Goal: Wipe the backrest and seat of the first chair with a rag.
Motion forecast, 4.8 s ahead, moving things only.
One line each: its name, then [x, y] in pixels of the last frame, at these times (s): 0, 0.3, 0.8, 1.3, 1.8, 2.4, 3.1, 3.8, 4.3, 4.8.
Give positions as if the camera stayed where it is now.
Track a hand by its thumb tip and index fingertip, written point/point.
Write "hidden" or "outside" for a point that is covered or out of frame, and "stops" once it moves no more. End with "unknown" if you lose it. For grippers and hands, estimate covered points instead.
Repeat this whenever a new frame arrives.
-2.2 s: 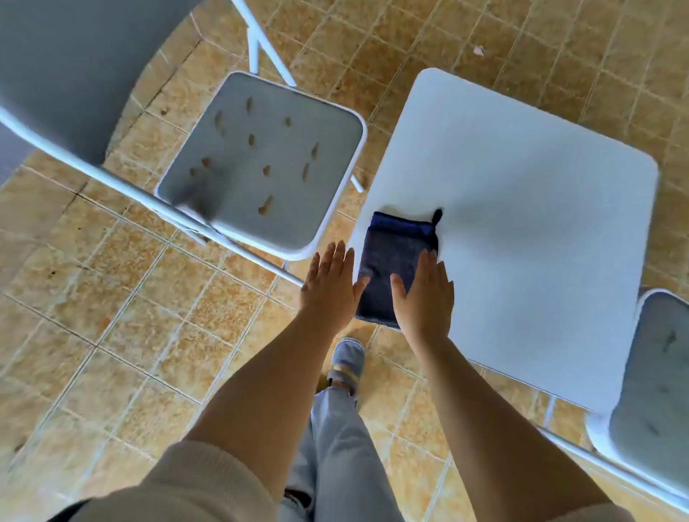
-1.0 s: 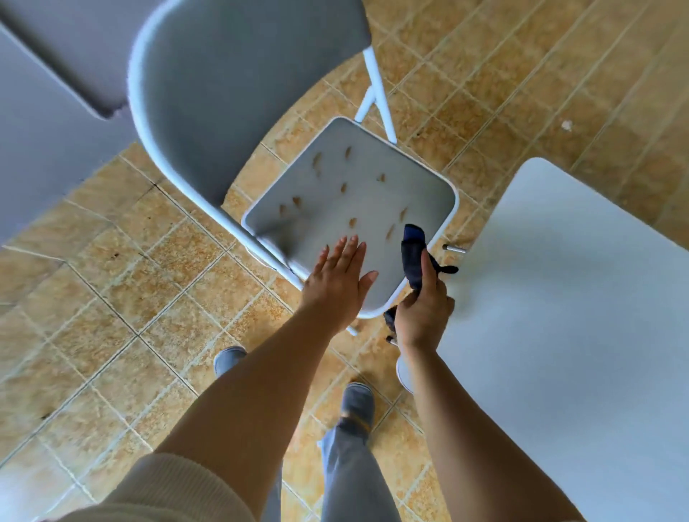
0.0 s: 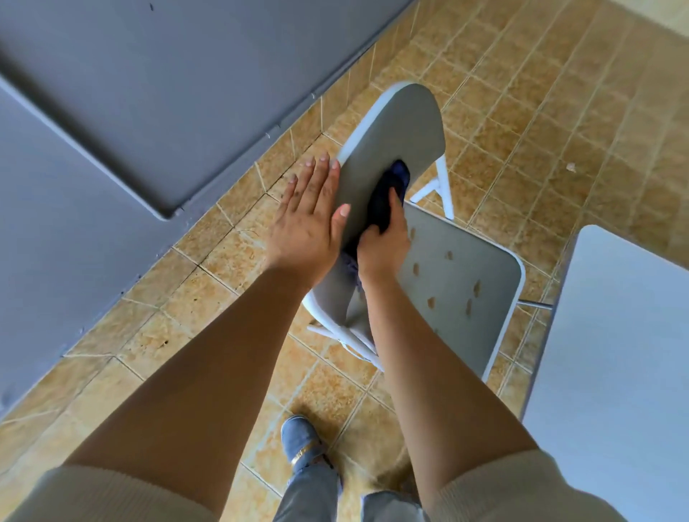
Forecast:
dark blue rag: [379, 210] [362, 225] [389, 166] [400, 129] [434, 109] [423, 107] [358, 187] [337, 282] [369, 190] [395, 142]
left hand: [342, 200]/[328, 164] [344, 176]/[333, 143] [371, 129]/[363, 101] [381, 119]/[367, 90] [381, 120]/[368, 89] [380, 124]/[362, 94] [332, 195]/[319, 161] [321, 217]/[311, 176] [334, 191]/[322, 155] [369, 138]/[357, 111]
right hand: [377, 234]/[390, 193] [360, 260]/[366, 217] [375, 213]/[387, 167] [389, 182]/[401, 135] [430, 138]/[437, 98] [417, 137]/[428, 93] [346, 234]/[355, 186] [330, 320]/[337, 274] [356, 239]/[365, 193] [386, 181]/[395, 136]

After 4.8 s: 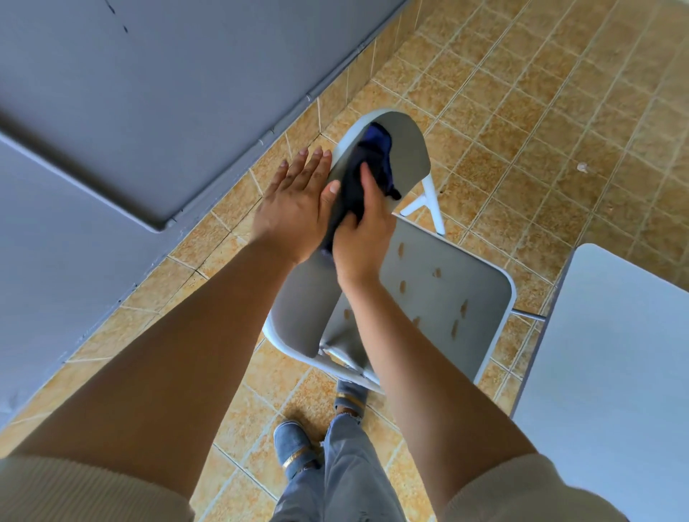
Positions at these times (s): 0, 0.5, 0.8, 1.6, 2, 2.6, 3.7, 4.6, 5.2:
dark blue rag: [363, 181] [400, 163] [378, 193] [327, 265] [400, 372] [415, 358] [466, 284] [390, 287] [371, 303]
left hand: [332, 181]/[322, 149] [338, 172]/[327, 139] [341, 171]/[327, 139] [303, 278]/[284, 236] [355, 387]/[329, 342] [400, 381]/[374, 356] [401, 362]/[376, 347] [400, 354]/[374, 338] [396, 367]/[370, 351]
right hand: [355, 219]/[364, 172] [389, 192]/[401, 150] [373, 234]/[376, 189] [316, 302]/[312, 262] [409, 394]/[397, 359] [421, 386]/[400, 369] [461, 308]/[444, 283] [407, 308]/[381, 298] [390, 325]/[364, 317]

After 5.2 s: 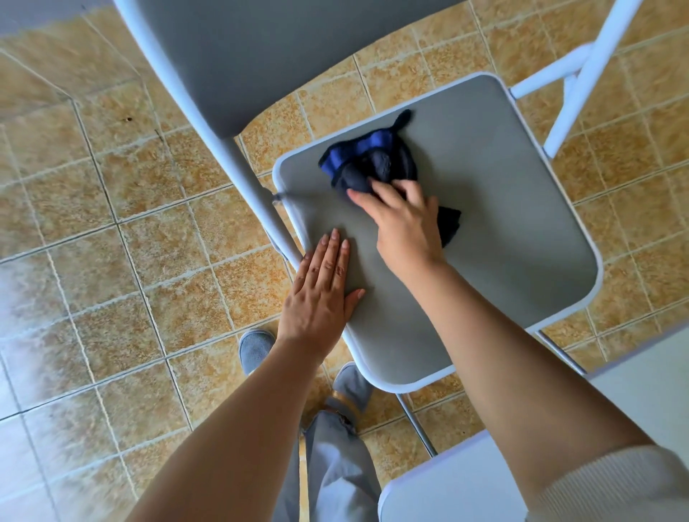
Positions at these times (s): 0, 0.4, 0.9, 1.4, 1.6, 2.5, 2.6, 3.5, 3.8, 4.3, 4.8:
dark blue rag: [382, 178] [420, 167] [450, 218] [450, 294] [552, 262] [531, 193] [480, 201] [489, 205] [443, 116] [463, 151] [447, 248]
left hand: [357, 284]/[336, 241] [356, 284]/[336, 240] [355, 283]/[332, 239] [375, 259]/[351, 219] [376, 261]/[353, 221] [390, 240]/[373, 200] [389, 240]/[373, 200] [371, 256]/[356, 214] [369, 257]/[354, 216] [364, 263]/[346, 220] [348, 264]/[332, 223]
right hand: [387, 227]/[358, 191] [408, 208]/[391, 164] [478, 254]/[441, 226] [461, 343]/[432, 302] [528, 313]/[533, 258] [488, 231]/[490, 187] [462, 243]/[450, 203] [486, 239]/[482, 191] [424, 158]/[411, 116] [435, 190]/[428, 144] [460, 290]/[431, 257]

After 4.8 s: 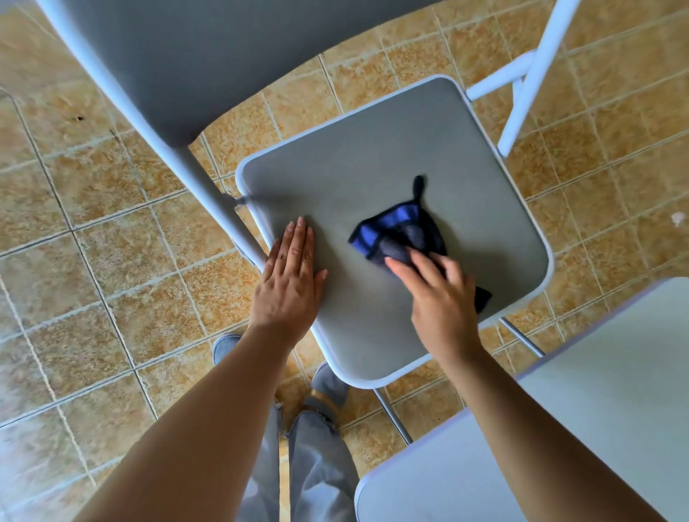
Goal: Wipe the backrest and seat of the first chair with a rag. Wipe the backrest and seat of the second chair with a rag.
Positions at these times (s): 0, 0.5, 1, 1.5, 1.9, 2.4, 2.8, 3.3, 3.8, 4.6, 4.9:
dark blue rag: [412, 248] [381, 294] [466, 237] [490, 238] [414, 248] [365, 177] [342, 301] [371, 464] outside outside outside
left hand: [318, 267]/[300, 226] [318, 265]/[311, 228] [322, 267]/[310, 229] [326, 268]/[312, 230] [328, 273]/[311, 234] [313, 300]/[297, 260] [287, 321]/[263, 278] [277, 461]/[261, 384] outside outside outside
right hand: [426, 288]/[398, 257] [376, 340]/[360, 297] [433, 273]/[434, 228] [462, 273]/[464, 226] [426, 294]/[403, 256] [361, 222]/[337, 184] [341, 345]/[318, 314] outside/[351, 465] outside outside outside

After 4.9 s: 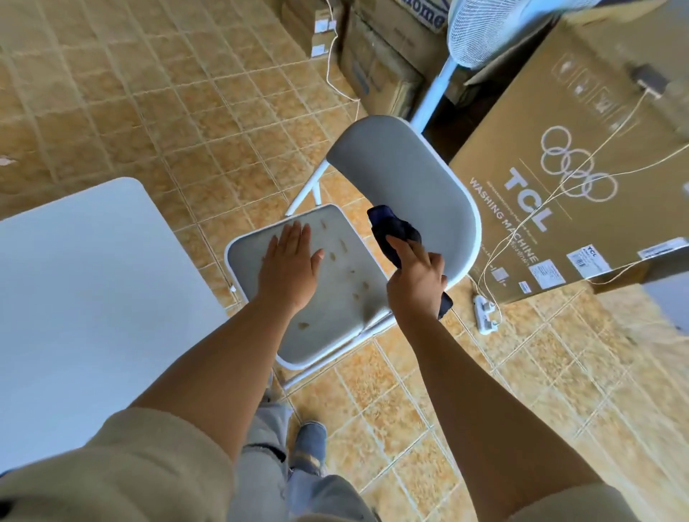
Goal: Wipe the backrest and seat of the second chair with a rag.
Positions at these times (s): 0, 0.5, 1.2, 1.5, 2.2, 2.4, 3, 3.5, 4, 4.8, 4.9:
dark blue rag: [405, 248] [402, 127] [395, 146] [391, 194] [422, 235] [453, 207] [419, 188] [379, 181] [396, 181] [409, 199] [412, 202]
left hand: [319, 245]/[306, 219] [336, 166]/[329, 147] [345, 149]/[341, 136] [352, 153]/[348, 137] [370, 166]/[364, 147] [372, 166]/[366, 148] [358, 158]/[353, 137] [346, 152]/[341, 135] [365, 156]/[360, 138] [369, 167]/[364, 144] [363, 164]/[358, 142]
right hand: [412, 272]/[397, 232] [401, 154]/[393, 119] [387, 158]/[381, 146] [389, 201]/[381, 195] [428, 236]/[418, 232] [456, 220]/[447, 197] [425, 198]/[418, 179] [374, 189]/[369, 184] [392, 199]/[387, 192] [408, 214]/[401, 201] [413, 216]/[405, 202]

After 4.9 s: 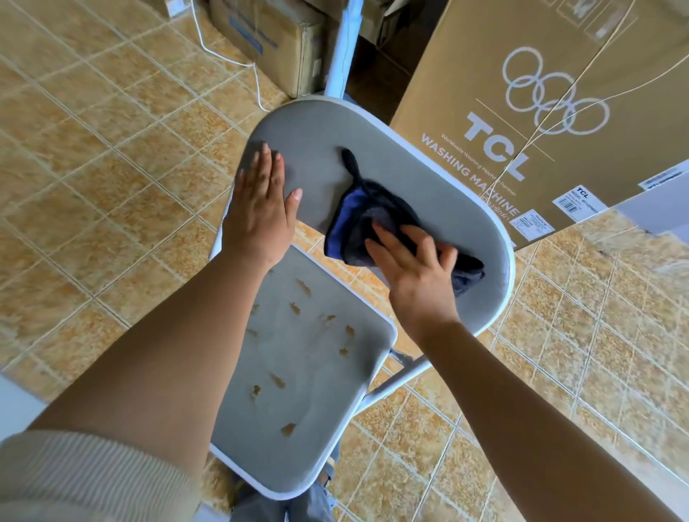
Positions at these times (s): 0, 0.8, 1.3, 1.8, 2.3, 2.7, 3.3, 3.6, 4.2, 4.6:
dark blue rag: [393, 235] [283, 256] [242, 311] [285, 312] [283, 324] [251, 272] [297, 281] [250, 393] [267, 420] [354, 358]
left hand: [293, 189]/[272, 153] [222, 255]/[204, 227] [167, 352]/[147, 328] [191, 343]/[171, 324] [197, 346]/[172, 325] [197, 348]/[172, 325] [192, 346]/[173, 323] [198, 363]/[182, 341] [217, 386]/[202, 361] [234, 384]/[218, 357]
right hand: [402, 259]/[381, 236] [298, 283]/[275, 252] [245, 342]/[219, 306] [289, 336]/[276, 310] [296, 344]/[278, 321] [255, 302]/[233, 275] [293, 310]/[279, 277] [263, 433]/[231, 405] [264, 461]/[247, 427] [350, 382]/[352, 345]

